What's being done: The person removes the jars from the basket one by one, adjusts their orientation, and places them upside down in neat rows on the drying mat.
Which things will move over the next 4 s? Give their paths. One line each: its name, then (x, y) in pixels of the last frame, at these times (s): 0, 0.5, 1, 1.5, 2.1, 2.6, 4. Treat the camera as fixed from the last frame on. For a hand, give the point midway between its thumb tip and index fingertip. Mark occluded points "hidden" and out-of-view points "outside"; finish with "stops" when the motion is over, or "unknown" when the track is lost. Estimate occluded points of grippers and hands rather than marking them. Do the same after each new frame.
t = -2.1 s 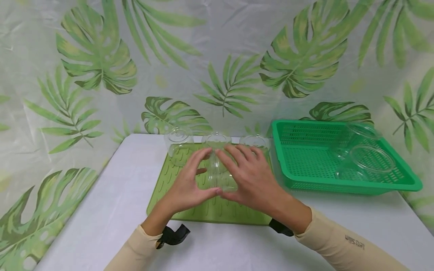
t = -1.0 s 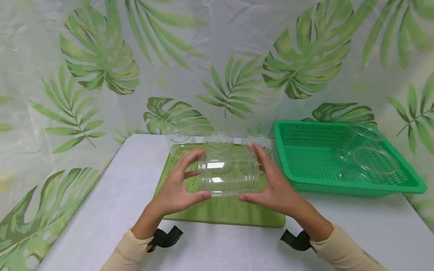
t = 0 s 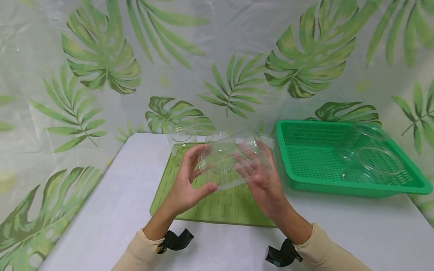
clear plastic jar: (232, 161) (247, 167) (252, 167) (240, 174) (226, 169) (214, 166) (194, 175)
left hand: (214, 163) (179, 185) (167, 195) (167, 201) (165, 203) stops
right hand: (259, 154) (264, 159) (264, 163) (249, 168) (233, 163) (222, 160) (198, 167)

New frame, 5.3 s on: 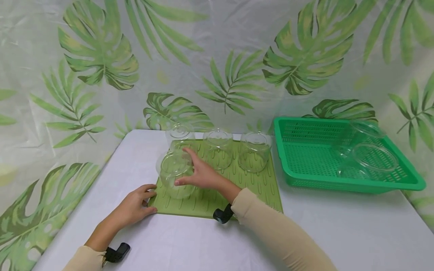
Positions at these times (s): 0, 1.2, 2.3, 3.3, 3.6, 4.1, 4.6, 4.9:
right hand: (181, 163) (177, 165) (181, 165) (251, 156) (291, 146) (338, 139) (362, 143) (364, 149)

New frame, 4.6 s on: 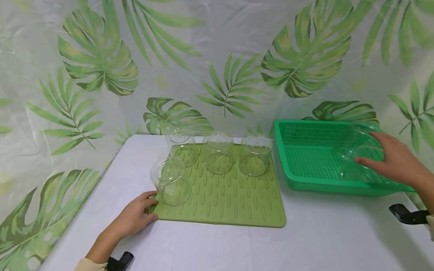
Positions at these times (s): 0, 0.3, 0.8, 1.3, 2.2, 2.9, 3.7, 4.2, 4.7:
clear plastic jar: (367, 167) (367, 167) (367, 167) (366, 167) (369, 156) (366, 147) (344, 143) (329, 143) (321, 144)
right hand: (364, 145) (366, 151) (376, 159) (376, 160) (378, 150) (366, 141) (348, 136) (332, 136) (325, 136)

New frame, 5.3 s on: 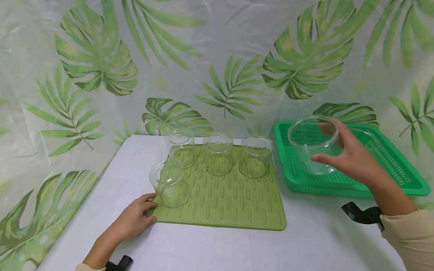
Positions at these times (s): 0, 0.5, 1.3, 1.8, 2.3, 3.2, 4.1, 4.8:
clear plastic jar: (315, 145) (306, 146) (277, 154) (254, 162) (240, 167) (238, 174) (248, 170) (248, 159)
left hand: (161, 210) (161, 210) (143, 185) (175, 164) (222, 168) (233, 171) (227, 165) (225, 156)
right hand: (319, 136) (309, 138) (280, 149) (257, 161) (240, 171) (232, 177) (263, 166) (267, 156)

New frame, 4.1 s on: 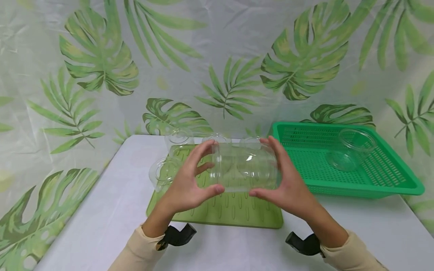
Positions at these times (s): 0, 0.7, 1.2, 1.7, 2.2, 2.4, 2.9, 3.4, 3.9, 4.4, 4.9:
clear plastic jar: (245, 167) (244, 157) (244, 162) (259, 166) (281, 162) (283, 163) (272, 175) (256, 180) (236, 178) (221, 177) (214, 177)
left hand: (225, 163) (222, 153) (225, 162) (204, 178) (159, 204) (148, 201) (151, 197) (157, 204) (161, 204) stops
right hand: (260, 164) (263, 154) (268, 157) (277, 161) (294, 163) (296, 166) (284, 173) (261, 175) (241, 174) (226, 171) (220, 172)

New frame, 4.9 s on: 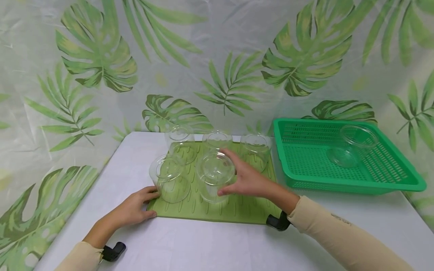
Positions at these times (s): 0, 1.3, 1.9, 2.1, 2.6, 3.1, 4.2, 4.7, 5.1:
right hand: (220, 169) (219, 170) (220, 172) (220, 172) (222, 173) (239, 165) (325, 114) (347, 115) (360, 130)

